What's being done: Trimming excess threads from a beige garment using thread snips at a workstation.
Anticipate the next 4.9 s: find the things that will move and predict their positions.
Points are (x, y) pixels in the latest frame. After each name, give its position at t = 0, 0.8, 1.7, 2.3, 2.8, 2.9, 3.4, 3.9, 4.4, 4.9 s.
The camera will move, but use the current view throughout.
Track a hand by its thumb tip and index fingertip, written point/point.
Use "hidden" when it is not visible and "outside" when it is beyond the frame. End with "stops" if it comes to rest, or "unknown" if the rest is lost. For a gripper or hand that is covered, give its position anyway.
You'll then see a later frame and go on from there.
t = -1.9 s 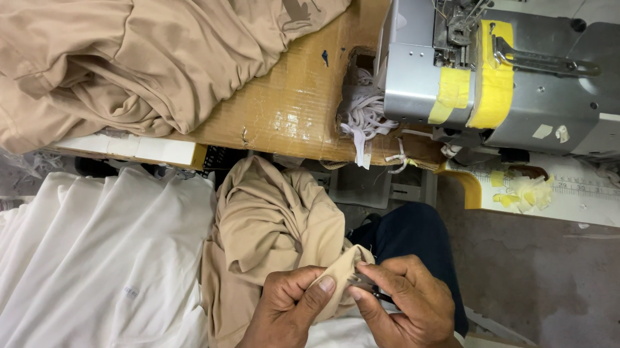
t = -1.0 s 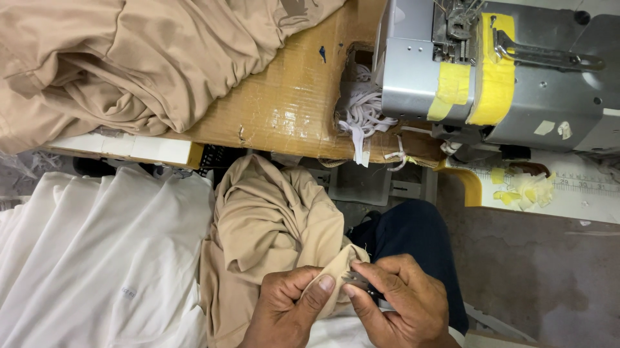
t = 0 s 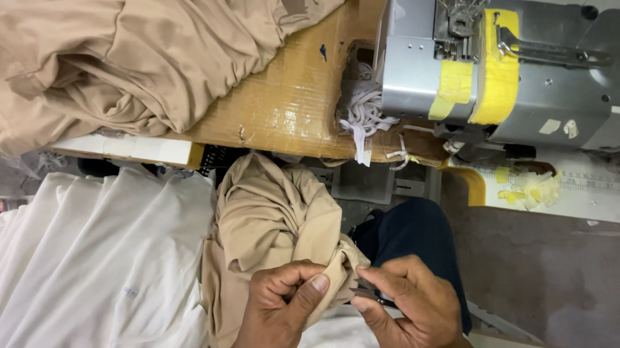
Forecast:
right hand: (356, 301)/(361, 267) (348, 294)/(355, 264) (350, 292)/(358, 262) (348, 290)/(357, 263) (347, 287)/(356, 261) (344, 287)/(354, 261) (349, 291)/(358, 263) (350, 290)/(358, 261) (349, 286)/(357, 261) (345, 291)/(351, 265)

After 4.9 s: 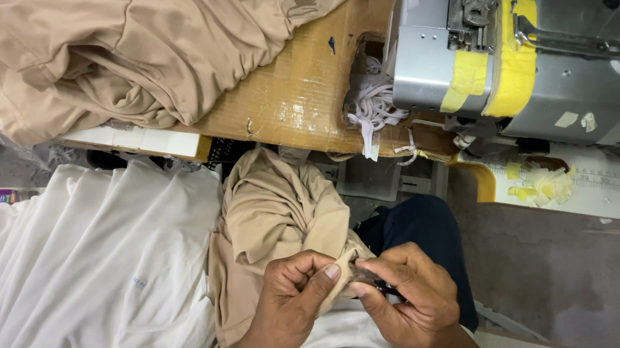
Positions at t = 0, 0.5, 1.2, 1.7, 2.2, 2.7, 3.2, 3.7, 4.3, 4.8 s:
metal thread snips: (374, 280) (374, 281) (372, 278) (374, 283) (385, 275) (398, 267) (401, 273) (378, 285) (368, 282) (368, 292)
left hand: (339, 267)/(345, 282) (338, 268)/(343, 283) (339, 268)/(347, 277) (339, 270)/(344, 285) (344, 268)/(343, 290) (343, 282)/(345, 290) (335, 274)/(337, 286) (336, 277)/(343, 283) (342, 276)/(347, 288) (340, 272)/(344, 282)
right hand: (355, 284)/(361, 259) (354, 285)/(364, 258) (353, 281)/(362, 256) (350, 286)/(359, 260) (354, 290)/(363, 272) (361, 273)/(362, 278) (380, 285)/(379, 238) (359, 285)/(366, 255) (354, 284)/(359, 257) (345, 290)/(351, 264)

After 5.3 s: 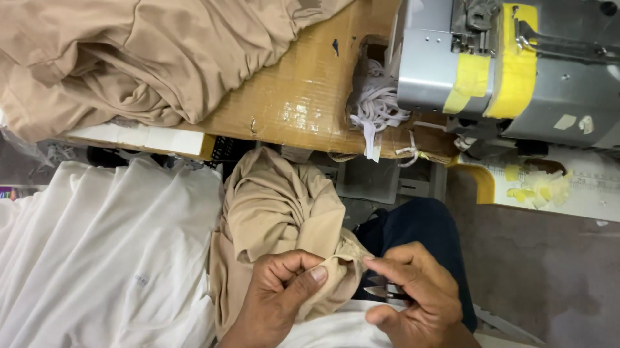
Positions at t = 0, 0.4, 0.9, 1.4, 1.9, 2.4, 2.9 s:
metal thread snips: (389, 293) (379, 269) (375, 286) (372, 305) (359, 295) (379, 286) (383, 319)
left hand: (326, 270)/(329, 285) (332, 292)/(333, 293) (314, 277)/(320, 257) (335, 302)/(327, 247) (334, 307)/(334, 247) (333, 314)/(335, 255) (336, 314)/(335, 254)
right hand: (367, 311)/(371, 256) (351, 284)/(348, 238) (342, 322)/(337, 313) (356, 327)/(356, 278) (348, 298)/(354, 277) (365, 291)/(370, 269) (345, 316)/(354, 287)

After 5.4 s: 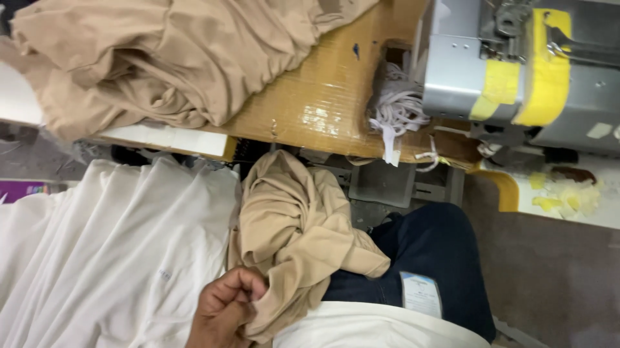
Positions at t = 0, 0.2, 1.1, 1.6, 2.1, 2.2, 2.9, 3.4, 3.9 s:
metal thread snips: hidden hidden (390, 268) (385, 262) (381, 262) (380, 263) (384, 262) (399, 261) (412, 267)
left hand: (251, 310)/(263, 292) (313, 309)/(288, 231) (312, 283)/(302, 298) (329, 300)/(315, 273) (261, 329)/(272, 310) (322, 321)/(319, 313) (272, 298)/(275, 303) (332, 331)/(323, 309) (312, 302)/(305, 317)

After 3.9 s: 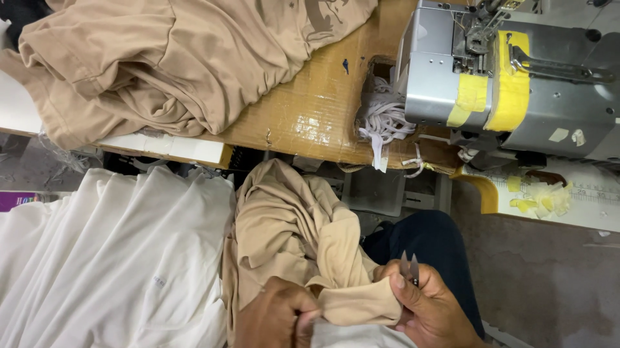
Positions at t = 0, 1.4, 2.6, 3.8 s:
metal thread snips: (411, 272) (410, 301) (391, 301) (398, 299)
left hand: (315, 307)/(308, 322) (342, 293)/(355, 293) (351, 304)/(362, 294) (353, 308)/(365, 294)
right hand: (395, 275)/(391, 291) (400, 313)/(396, 277) (367, 305)/(374, 285) (376, 295)/(381, 289)

